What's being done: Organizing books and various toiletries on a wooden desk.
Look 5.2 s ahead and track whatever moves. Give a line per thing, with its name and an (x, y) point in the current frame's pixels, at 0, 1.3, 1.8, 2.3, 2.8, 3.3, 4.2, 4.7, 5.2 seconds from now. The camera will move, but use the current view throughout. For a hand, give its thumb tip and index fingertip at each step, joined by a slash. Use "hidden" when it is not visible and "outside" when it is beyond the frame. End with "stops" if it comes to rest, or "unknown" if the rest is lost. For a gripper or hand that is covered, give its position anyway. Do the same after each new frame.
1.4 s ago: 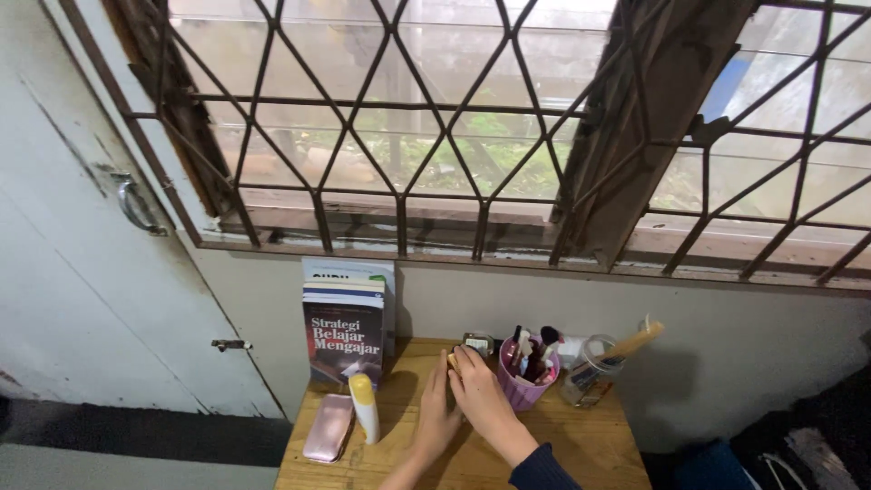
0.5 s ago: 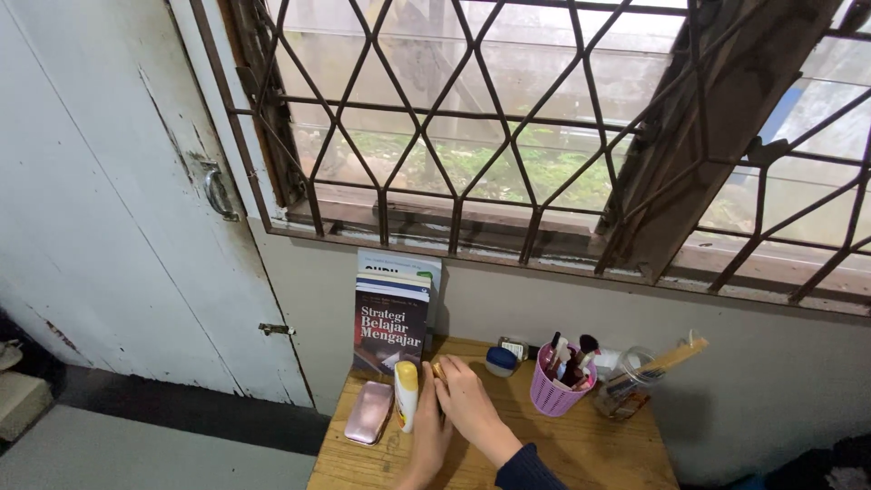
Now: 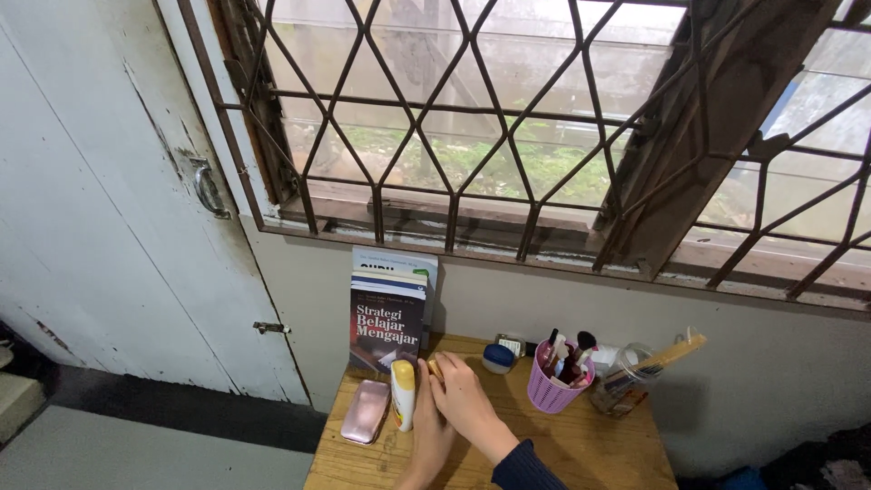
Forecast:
pink cup of makeup brushes: (558, 377) (558, 377) (557, 371) (557, 371) (549, 384) (526, 411) (484, 437) (434, 449) (392, 447)
left hand: (459, 401)/(421, 363) (536, 367)/(514, 306) (543, 344)/(529, 329) (540, 338)/(539, 334) (535, 356)/(530, 349) (514, 380)/(511, 374) (468, 413)/(464, 399) (415, 425)/(415, 412) (368, 421)/(369, 410)
right hand: (433, 378)/(438, 355) (549, 337)/(557, 320) (574, 352)/(591, 338) (583, 357)/(586, 351) (576, 370)/(576, 365) (547, 397)/(552, 388) (504, 431)/(511, 415) (454, 440)/(464, 423) (415, 439)/(419, 421)

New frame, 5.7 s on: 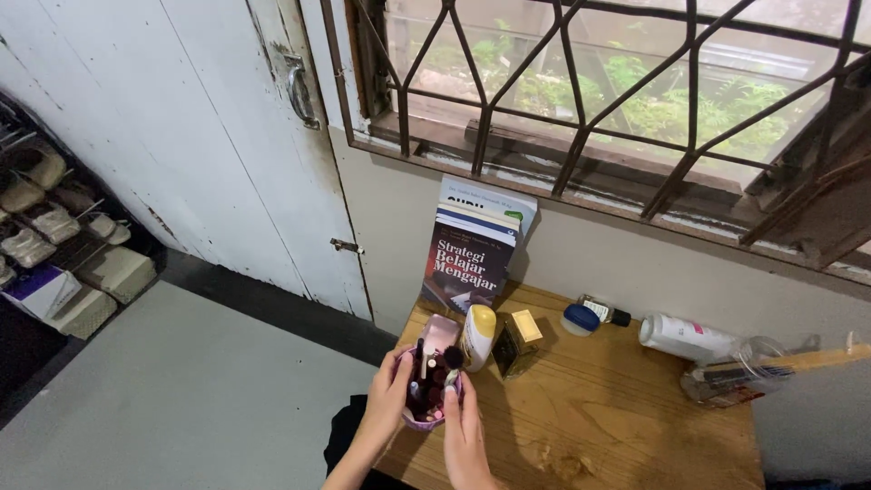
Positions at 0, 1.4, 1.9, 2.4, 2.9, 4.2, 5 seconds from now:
pink cup of makeup brushes: (429, 388) (414, 373) stops
clear glass jar: (729, 376) (729, 376) (762, 374) (760, 377) (730, 366) (564, 401) (544, 419)
folded wooden fan: (808, 361) (808, 361) (818, 359) (814, 363) (782, 348) (598, 369) (577, 388)
left hand: (406, 356)/(413, 349) (681, 344)/(668, 302) (763, 348)/(746, 317) (767, 343)/(760, 333) (743, 327)/(738, 327) (609, 331)/(605, 362) (608, 341)/(623, 343)
right hand: (456, 389)/(459, 373) (669, 364)/(694, 354) (736, 368)/(816, 373) (737, 367)/(789, 357) (703, 359)/(743, 350) (545, 402)/(582, 374) (514, 424)/(555, 383)

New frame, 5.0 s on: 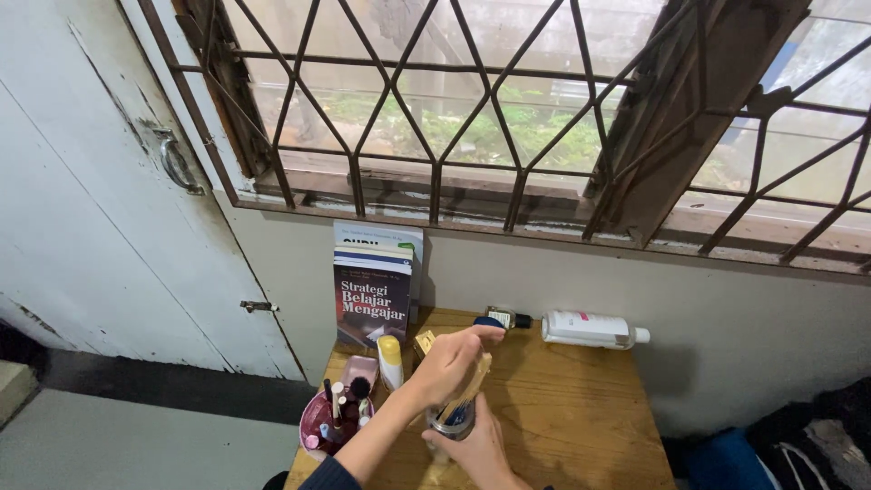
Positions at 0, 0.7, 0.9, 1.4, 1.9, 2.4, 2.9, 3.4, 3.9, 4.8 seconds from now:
clear glass jar: (450, 422) (422, 423) (415, 420) (415, 419) (404, 407) stops
folded wooden fan: (468, 385) (423, 409) (415, 408) (413, 408) (419, 373) stops
small tub with blue lid: (487, 324) (487, 324) (487, 324) (487, 324) (487, 324) (487, 324) (493, 321) (493, 325) (478, 351) (485, 404)
left hand: (477, 335)/(497, 336) (473, 353)/(477, 351) (463, 352)/(471, 344) (467, 351)/(472, 340) (558, 330)/(564, 302) (540, 323)/(529, 299) (508, 325)/(476, 304) (509, 329)/(480, 308) (494, 357)/(461, 331) (494, 416)/(465, 379)
right hand: (426, 435)/(460, 387) (398, 438)/(437, 382) (390, 435)/(424, 379) (391, 435)/(431, 377) (489, 381)/(494, 365) (551, 334)/(555, 313) (522, 325)/(516, 299) (517, 326)/(509, 303) (502, 331)/(495, 316) (480, 412)/(476, 388)

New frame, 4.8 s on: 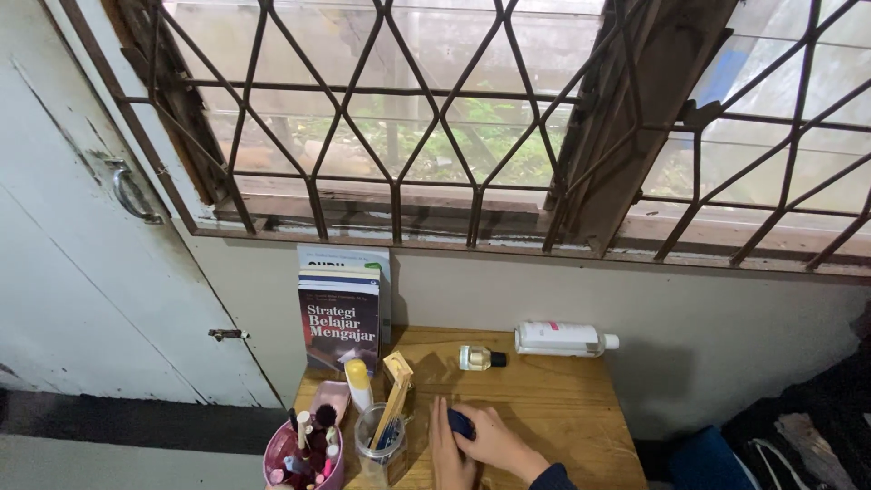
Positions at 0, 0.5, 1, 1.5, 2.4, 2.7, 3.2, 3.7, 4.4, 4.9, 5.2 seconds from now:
small tub with blue lid: (461, 425) (453, 430) (428, 425) stops
black-capped perfume bottle: (480, 358) (480, 358) (480, 358) (486, 356) (483, 353) (490, 353) (494, 379) (489, 408) (492, 441) stops
left hand: (471, 436)/(441, 400) (464, 440)/(439, 396) (479, 444)/(449, 395) (486, 378)/(481, 332) (480, 355)/(480, 328) (494, 360)/(491, 341) (504, 391)/(496, 367) (494, 425)/(491, 384) (499, 465)/(503, 425) (494, 465)/(502, 406) (482, 429)/(497, 389)
right hand: (454, 435)/(450, 409) (448, 439)/(443, 414) (466, 412)/(461, 385) (498, 366)/(488, 335) (491, 353)/(492, 336) (495, 350)/(494, 334) (493, 378)/(502, 371) (487, 411)/(493, 399) (488, 448)/(497, 444) (487, 451)/(493, 426) (520, 414)/(518, 419)

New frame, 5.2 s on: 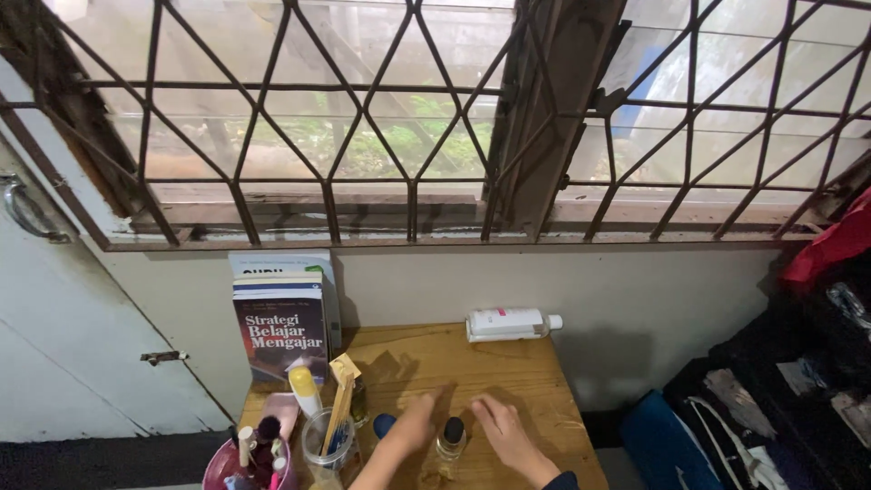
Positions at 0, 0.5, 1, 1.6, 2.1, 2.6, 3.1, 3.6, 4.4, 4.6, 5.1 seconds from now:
clear bottle with white cap: (510, 324) (510, 324) (518, 321) (520, 319) (513, 304) (496, 301) (474, 292) (461, 297) (478, 313) (491, 323) (519, 359)
left hand: (439, 421)/(452, 381) (464, 361)/(462, 326) (497, 344)/(503, 306) (506, 333)/(514, 299) (496, 321)/(502, 289) (507, 296)/(501, 275) (471, 311)/(457, 274) (460, 312)/(446, 273) (480, 316)/(469, 283) (498, 332)/(483, 292) (525, 368)/(510, 322)
right hand: (473, 402)/(473, 407) (492, 363)/(498, 356) (520, 319)/(549, 310) (527, 302)/(555, 302) (512, 293)/(545, 278) (508, 292)/(519, 275) (467, 281)/(483, 252) (450, 283)/(464, 257) (470, 295)/(477, 288) (483, 306)/(491, 299) (511, 340)/(520, 328)

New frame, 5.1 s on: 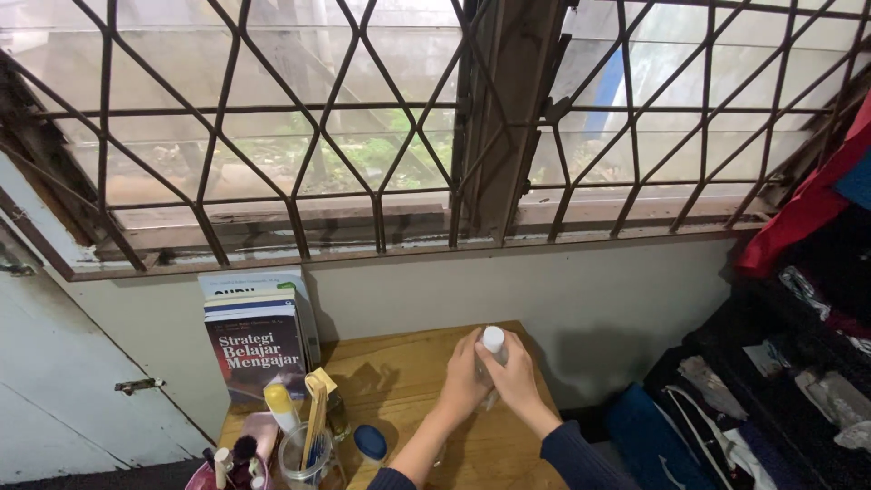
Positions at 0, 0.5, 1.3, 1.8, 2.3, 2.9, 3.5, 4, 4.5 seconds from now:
folded wooden fan: (316, 422) (316, 422) (316, 422) (316, 422) (316, 422) (316, 422) (315, 412) (332, 387) (386, 354)
clear bottle with white cap: (490, 362) (496, 393) (497, 390) (498, 395) (479, 411) stops
left hand: (496, 371)/(479, 326) (502, 413)/(490, 355) (498, 407)/(488, 354) (497, 407)/(479, 348) (424, 387)/(416, 347) (289, 393)/(285, 365) (270, 427)/(276, 399) (303, 423)/(284, 377) (370, 387)/(364, 357)
right hand: (479, 344)/(489, 332) (487, 375)/(496, 362) (486, 373)/(497, 359) (494, 375)/(511, 353) (467, 382)/(477, 357) (346, 402)/(347, 378) (295, 418)/(309, 377) (311, 376)/(313, 350) (379, 337)/(382, 312)

